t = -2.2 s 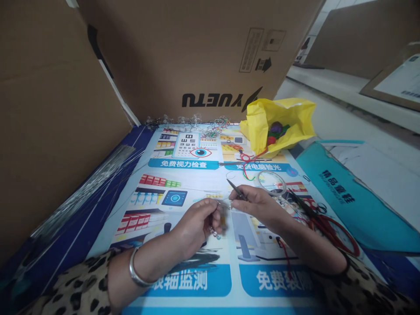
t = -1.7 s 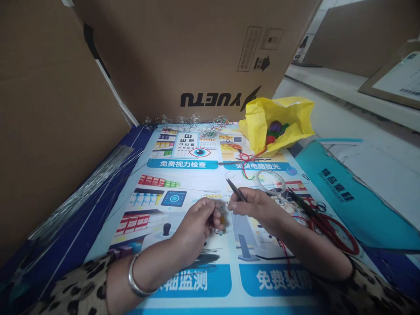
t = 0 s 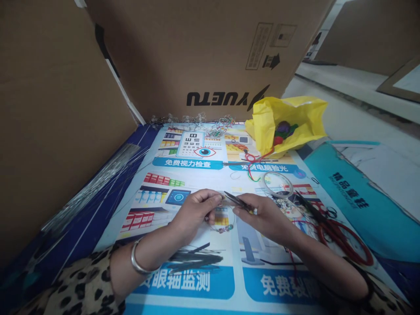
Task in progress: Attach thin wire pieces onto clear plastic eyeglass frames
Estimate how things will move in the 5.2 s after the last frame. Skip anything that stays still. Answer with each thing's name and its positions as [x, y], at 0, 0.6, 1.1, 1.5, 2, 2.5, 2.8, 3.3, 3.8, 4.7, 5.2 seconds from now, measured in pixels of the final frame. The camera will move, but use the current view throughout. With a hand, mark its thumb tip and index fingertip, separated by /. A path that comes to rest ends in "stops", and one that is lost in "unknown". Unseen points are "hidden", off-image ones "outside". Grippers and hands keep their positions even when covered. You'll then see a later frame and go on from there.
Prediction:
small silvery wire frame workpiece: [222, 215] [218, 207] [217, 207] [218, 210] [218, 211] [219, 209] [220, 210] [222, 212] [223, 214] stops
left hand: [221, 196]/[223, 201] [217, 197]/[222, 194] [218, 197]/[225, 196] [219, 198]/[226, 199] [219, 200]/[227, 202] [219, 200]/[226, 201] [219, 201]/[227, 203] [223, 206]/[225, 201] [224, 202]/[220, 209] [225, 204]/[219, 213] [226, 202]/[220, 210]
right hand: [238, 208]/[237, 212] [243, 208]/[237, 201] [242, 209]/[237, 204] [240, 211]/[235, 209] [239, 213]/[234, 210] [240, 210]/[233, 206] [240, 211]/[234, 208] [240, 210]/[241, 212] [241, 210]/[240, 212] [237, 212]/[244, 219] [237, 213]/[244, 220]

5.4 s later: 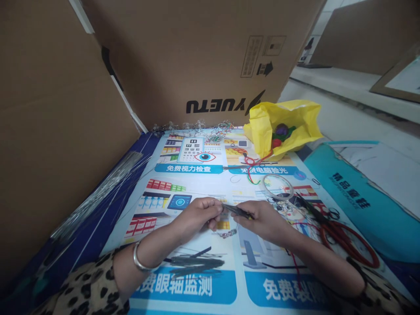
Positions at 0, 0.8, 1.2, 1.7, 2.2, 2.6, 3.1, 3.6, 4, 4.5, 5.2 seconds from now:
needle-nose pliers with yellow handles: [240, 212] [241, 209] [241, 210] [241, 211] [242, 211] [242, 212] [241, 214] [241, 216] [241, 219] [239, 223] [239, 232]
small silvery wire frame workpiece: [222, 220] [221, 215] [220, 214] [220, 214] [222, 214] [223, 215] [222, 217] [222, 219] [221, 228] [220, 236] [209, 257]
left hand: [225, 207]/[220, 217] [222, 209]/[223, 212] [220, 209]/[222, 212] [217, 211]/[222, 215] [217, 210]/[224, 216] [217, 211]/[226, 216] [219, 213]/[226, 219] [220, 214]/[223, 219] [222, 218]/[223, 221] [222, 223]/[222, 224] [220, 235]/[225, 236]
right hand: [236, 216]/[244, 224] [248, 210]/[242, 210] [249, 209]/[243, 208] [251, 208]/[246, 209] [252, 207]/[247, 208] [251, 208]/[247, 210] [253, 212]/[249, 215] [245, 216]/[242, 217] [237, 228]/[248, 234] [238, 229]/[238, 231] [236, 243]/[233, 241]

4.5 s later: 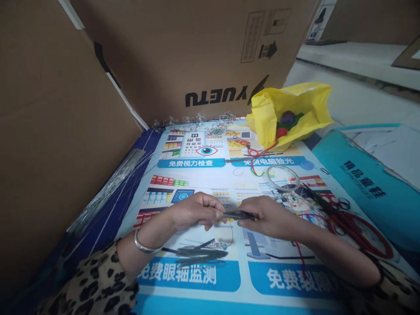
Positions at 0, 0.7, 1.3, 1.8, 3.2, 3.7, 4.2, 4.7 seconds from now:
needle-nose pliers with yellow handles: [241, 215] [242, 225] [241, 211] [242, 210] [247, 191] [233, 183] [238, 192] hidden
small silvery wire frame workpiece: [222, 229] [211, 249] [222, 222] [221, 220] [221, 199] [219, 197] [217, 197] [210, 204]
left hand: [224, 217]/[224, 217] [222, 228]/[227, 229] [222, 208]/[223, 211] [223, 207]/[224, 208] [216, 185]/[217, 196] [219, 190]/[217, 203] [215, 191]/[212, 204] [210, 187]/[208, 199]
right hand: [241, 222]/[241, 223] [239, 235]/[237, 233] [237, 215]/[246, 220] [236, 216]/[246, 222] [237, 197]/[240, 203] [223, 192]/[225, 194] [227, 200]/[232, 203] [217, 262]/[220, 257]

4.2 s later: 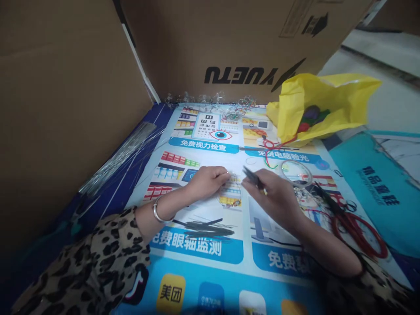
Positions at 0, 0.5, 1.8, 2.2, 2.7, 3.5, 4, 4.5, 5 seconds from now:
needle-nose pliers with yellow handles: [254, 179] hidden [254, 198] [245, 199] [240, 196] [244, 196] [253, 202] [254, 207] [252, 204]
small silvery wire frame workpiece: [231, 181] [221, 187] [228, 198] [227, 201] [226, 198] [224, 201] [229, 208] stops
left hand: [230, 176]/[224, 187] [224, 171]/[220, 182] [225, 198]/[224, 199] [227, 204]/[223, 203] [224, 204]/[221, 204] [216, 203]/[218, 206] [224, 204]/[224, 203] [229, 205]/[225, 202] [231, 206]/[226, 205]
right hand: [242, 186]/[245, 189] [224, 239]/[226, 235] [247, 214]/[247, 212] [243, 213]/[242, 212] [241, 208]/[235, 206] [237, 211]/[233, 206] [237, 215]/[239, 206] [236, 220]/[240, 207] [232, 212]/[238, 204]

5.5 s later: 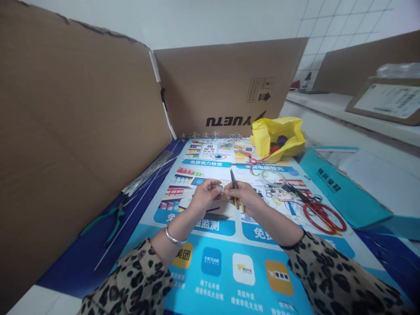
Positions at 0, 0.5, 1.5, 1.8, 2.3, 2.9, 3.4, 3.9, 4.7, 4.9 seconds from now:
needle-nose pliers with yellow handles: [235, 186] [232, 187] [227, 190] [227, 190] [228, 193] [232, 194] [228, 191] [224, 195] stops
left hand: [224, 188]/[222, 185] [221, 186]/[221, 190] [216, 181]/[214, 186] [216, 182]/[214, 187] [216, 183]/[215, 186] [218, 187]/[221, 190] [212, 182]/[211, 188] [217, 185]/[216, 191] stops
right hand: [224, 192]/[228, 190] [222, 192]/[224, 193] [232, 187]/[229, 186] [232, 187]/[229, 185] [232, 194]/[231, 192] [233, 199]/[235, 198] [231, 191]/[230, 189] [229, 191]/[228, 190] [230, 193]/[228, 191] [230, 199]/[229, 196]

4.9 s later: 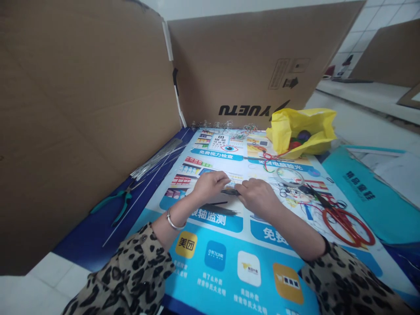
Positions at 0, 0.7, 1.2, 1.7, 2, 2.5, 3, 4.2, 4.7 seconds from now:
needle-nose pliers with yellow handles: [232, 192] [245, 185] [247, 184] [248, 182] [248, 182] [247, 186] [245, 188] [252, 183] [249, 184]
small silvery wire frame workpiece: [227, 188] [231, 184] [237, 184] [232, 185] [231, 185] [231, 188] [231, 188] [230, 181] [229, 180]
left hand: [228, 180]/[228, 185] [226, 179]/[230, 180] [237, 175]/[242, 176] [226, 176]/[223, 177] [225, 176]/[223, 177] [224, 177]/[222, 178] [223, 178]/[222, 178] [228, 171]/[230, 174] [231, 167]/[227, 174]
right hand: [239, 194]/[239, 191] [244, 189]/[247, 190] [244, 185]/[246, 189] [250, 183]/[255, 186] [253, 184]/[256, 186] [256, 185]/[254, 188] [255, 188]/[254, 191] [256, 183]/[257, 185] [250, 184]/[253, 188]

